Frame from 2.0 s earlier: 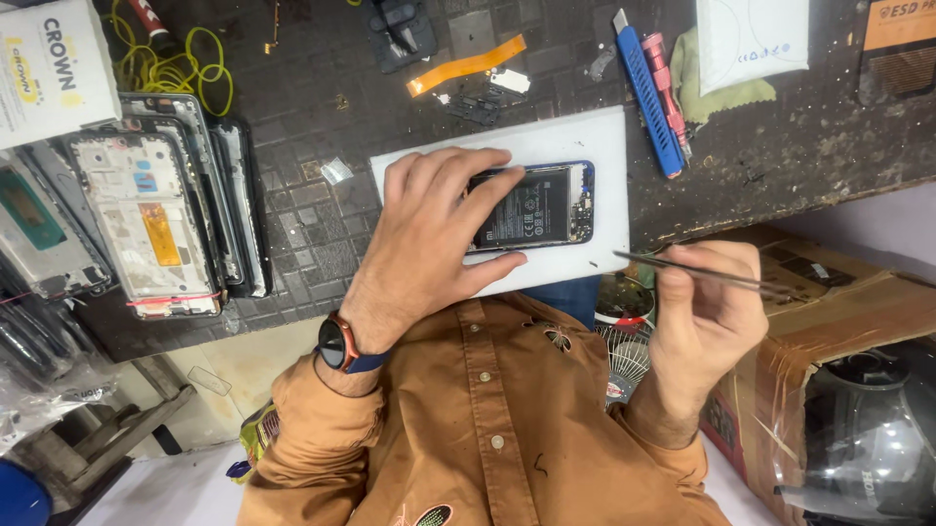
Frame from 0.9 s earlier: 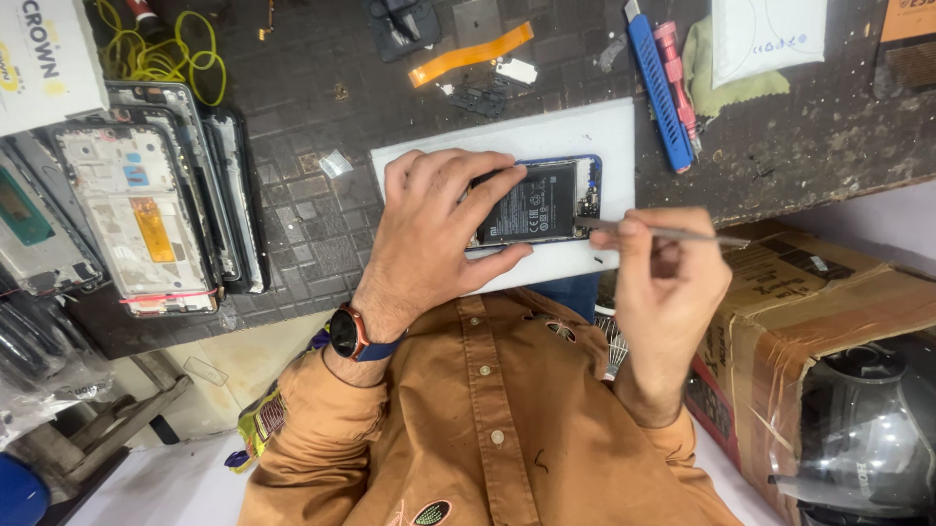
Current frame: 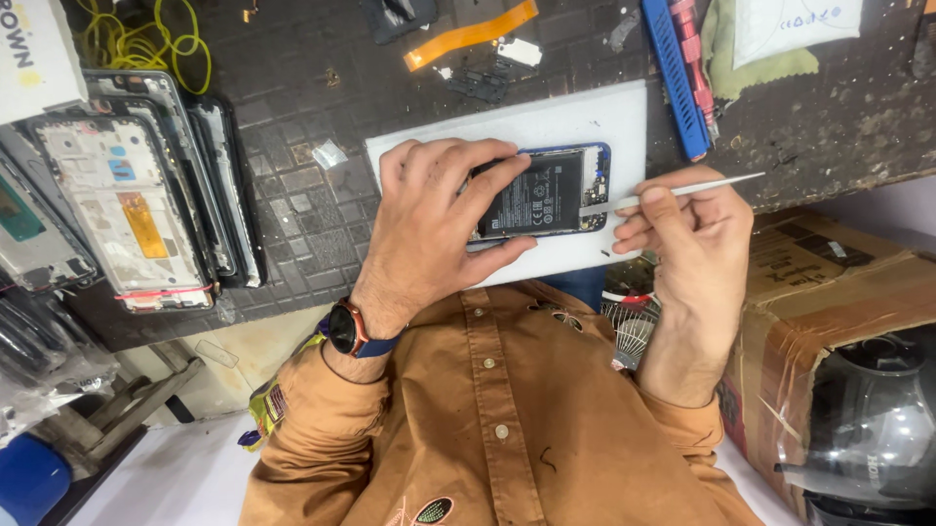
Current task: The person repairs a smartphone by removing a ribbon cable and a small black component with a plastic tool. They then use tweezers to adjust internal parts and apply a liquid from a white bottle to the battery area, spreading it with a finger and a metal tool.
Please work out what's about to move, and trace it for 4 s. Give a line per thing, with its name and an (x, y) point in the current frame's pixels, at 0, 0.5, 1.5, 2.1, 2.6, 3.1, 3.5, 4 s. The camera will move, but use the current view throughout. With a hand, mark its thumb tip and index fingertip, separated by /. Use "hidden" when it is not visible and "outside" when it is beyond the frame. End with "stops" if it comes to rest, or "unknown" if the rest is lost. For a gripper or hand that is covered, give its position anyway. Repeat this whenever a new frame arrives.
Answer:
flat metal pry tool: (671, 193) (714, 235) (745, 106) stops
white plastic bottle: hidden hidden hidden (777, 59) (760, 129) (739, 149) (732, 138) (750, 129)
left hand: (531, 248)/(519, 161) (526, 245)/(513, 162) (526, 236)/(514, 159) (525, 249)/(511, 168) (524, 261)/(514, 178) stops
right hand: (652, 182)/(646, 185) (689, 207)/(689, 208) unknown

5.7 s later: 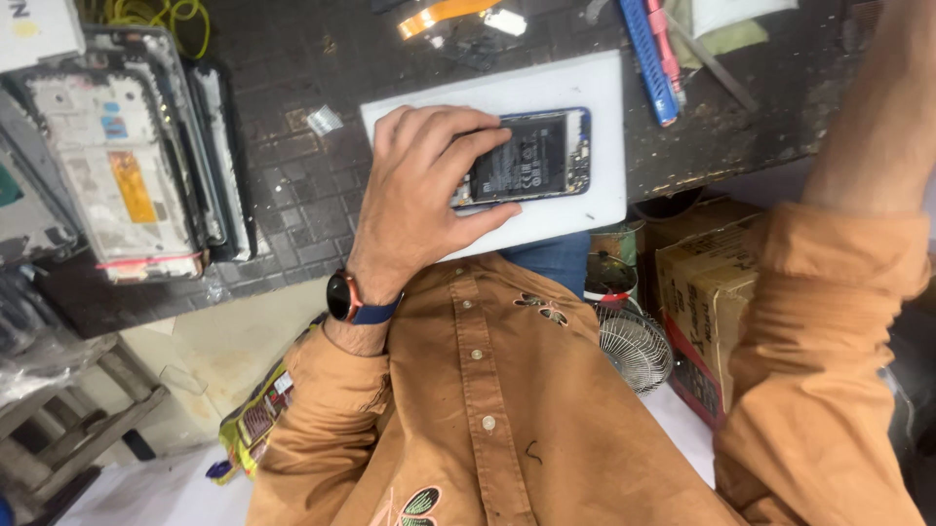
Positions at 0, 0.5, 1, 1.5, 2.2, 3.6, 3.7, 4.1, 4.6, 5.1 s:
opened blue smartphone with black battery: (494, 159) (494, 159) (494, 168) (498, 166) (501, 165) (509, 166) stops
left hand: (513, 214)/(497, 139) (519, 211)/(498, 126) (506, 216)/(491, 126) (501, 214)/(494, 121) (500, 216)/(492, 130) (502, 209)/(492, 152) (503, 211)/(491, 150) (504, 211)/(490, 153) (495, 210)/(488, 153) (488, 211)/(488, 152)

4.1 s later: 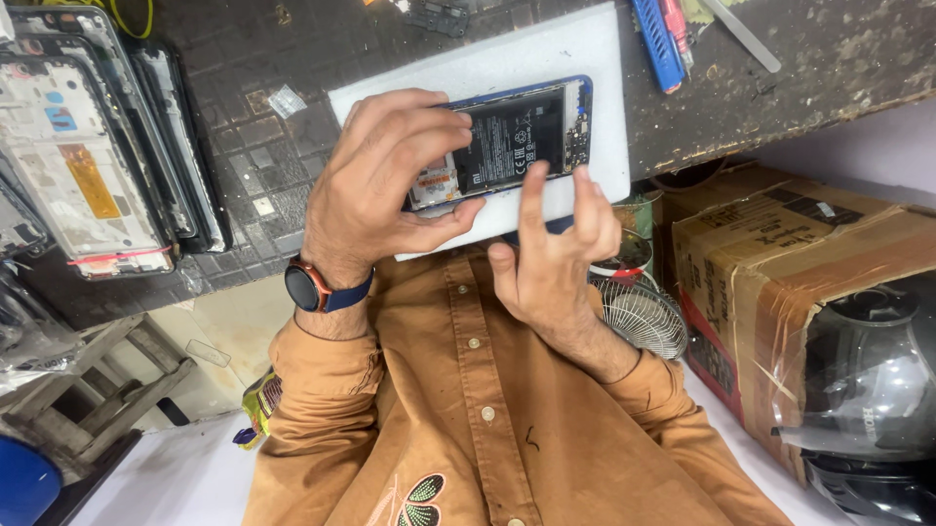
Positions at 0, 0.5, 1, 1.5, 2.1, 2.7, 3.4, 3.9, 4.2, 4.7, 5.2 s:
left hand: (483, 197)/(460, 133) (474, 196)/(458, 133) (467, 197)/(459, 131) (464, 193)/(459, 126) (464, 192)/(458, 128) (463, 196)/(457, 131) (462, 197)/(456, 133) (459, 199)/(455, 135) (463, 198)/(457, 134) (459, 201)/(455, 141) (474, 205)/(456, 155)
right hand: (495, 244)/(532, 173) (480, 254)/(488, 186) (483, 244)/(480, 183) (485, 270)/(506, 197) (488, 241)/(486, 186) (523, 216)/(534, 138) (491, 267)/(482, 183) (506, 254)/(502, 168) (488, 274)/(478, 194) (705, 76)/(793, 21) (712, 64)/(775, 8)

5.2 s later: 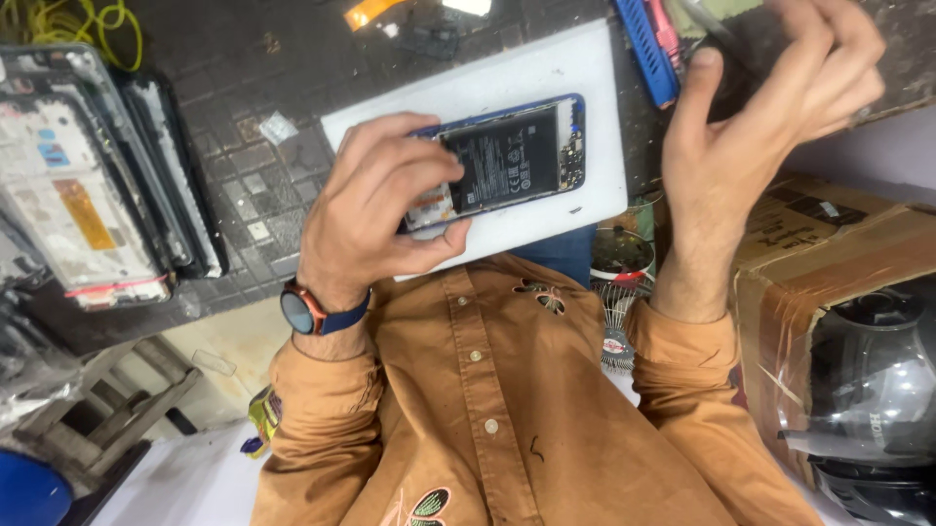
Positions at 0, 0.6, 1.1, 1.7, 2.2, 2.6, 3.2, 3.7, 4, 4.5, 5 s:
flat metal pry tool: (714, 28) (672, 130) (643, 202) (656, 206) (659, 183) (651, 154) (658, 189) (644, 215) (651, 187) (633, 206) (649, 155)
left hand: (472, 215)/(452, 167) (472, 208)/(442, 127) (471, 206)/(447, 129) (471, 210)/(451, 129) (466, 211)/(454, 124) (465, 210)/(457, 119) (465, 212)/(452, 126) stops
right hand: (708, 68)/(770, 11) (843, 66)/(893, 26) (621, 185)/(648, 191) (630, 187)/(652, 200) (632, 163)/(648, 174) (640, 136)/(645, 142) (640, 175)/(667, 175) (618, 193)/(647, 206) (635, 168)/(649, 172) (609, 177)/(614, 184) (630, 141)/(633, 148)

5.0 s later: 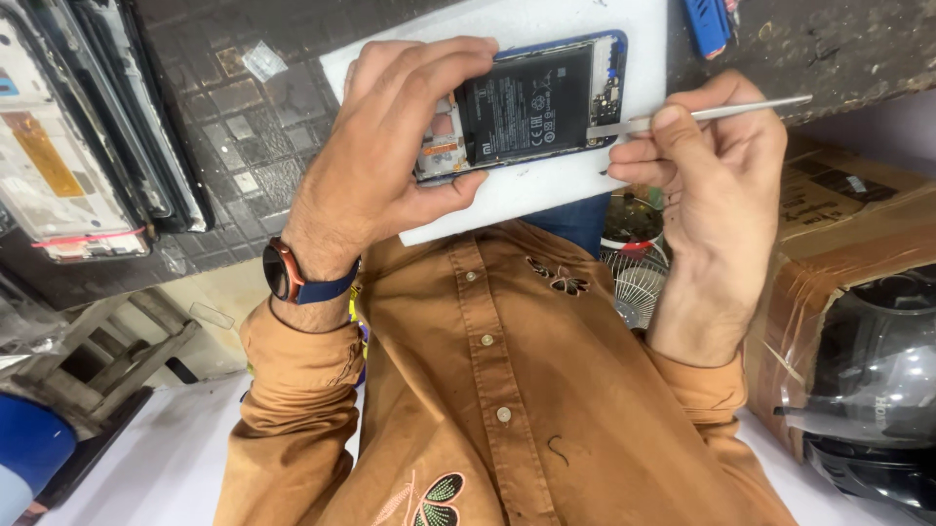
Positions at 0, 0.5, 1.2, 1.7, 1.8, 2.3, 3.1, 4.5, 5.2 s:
opened blue smartphone with black battery: (512, 108) (497, 109) (475, 152) (401, 138) (407, 140) (423, 149) (450, 151) (417, 184) (423, 191)
flat metal pry tool: (699, 115) (699, 115) (679, 118) (611, 282) (601, 286) (613, 257) (627, 352) (545, 370) (564, 386)
white foam pad: (505, 101) (505, 101) (465, 151) (436, 141) stops
left hand: (474, 174)/(469, 73) (456, 181)/(458, 81) (528, 186)/(483, 55) (204, 162)/(414, 34) (218, 157)/(431, 42) (248, 164)/(445, 95) (293, 88)/(504, 46) (254, 156)/(406, 112) (268, 150)/(411, 121)
right hand: (669, 100)/(673, 108) (663, 100)/(668, 105) (651, 107)/(658, 106) (559, 270)/(599, 258) (548, 273)/(584, 264) (537, 254)/(555, 247) (549, 334)/(568, 328) (519, 366)/(547, 381) (510, 350)/(552, 377)

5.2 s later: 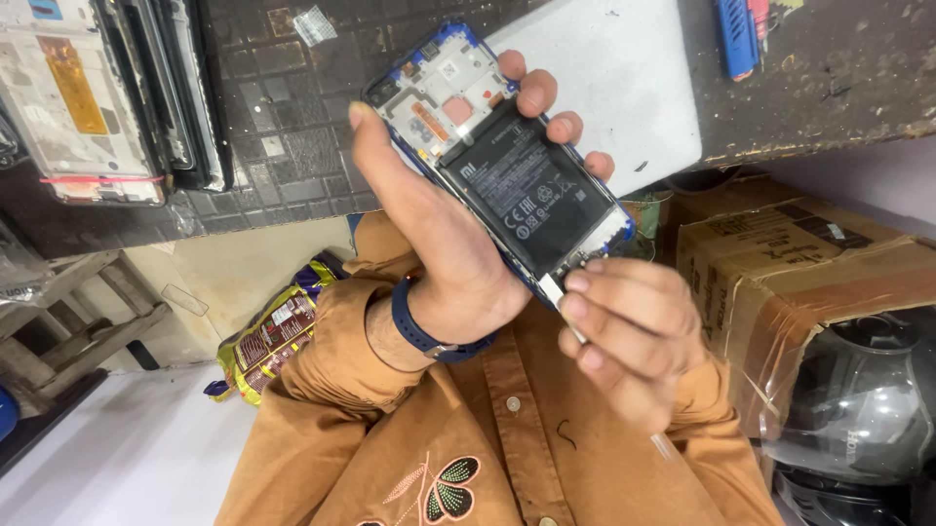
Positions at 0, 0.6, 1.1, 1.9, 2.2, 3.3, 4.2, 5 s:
opened blue smartphone with black battery: (499, 161) (482, 166) (492, 152) (461, 136) (518, 207) (491, 70) (530, 60) (583, 49)
flat metal pry tool: (604, 362) (633, 369) (685, 374) (671, 440) (898, 45) outside hidden hidden
white plastic bottle: hidden hidden hidden hidden hidden hidden outside (913, 107)
left hand: (354, 102)/(505, 91) (353, 145)/(485, 87) (511, 251)/(505, 65) (474, 232)/(508, 37) (538, 244)/(568, 132) (464, 28)/outside outside outside
right hand: (554, 326)/(599, 351) (543, 308)/(579, 307) (588, 317)/(656, 334) (603, 380)/(657, 368) (832, 87)/(844, 56) outside outside (927, 147)/outside

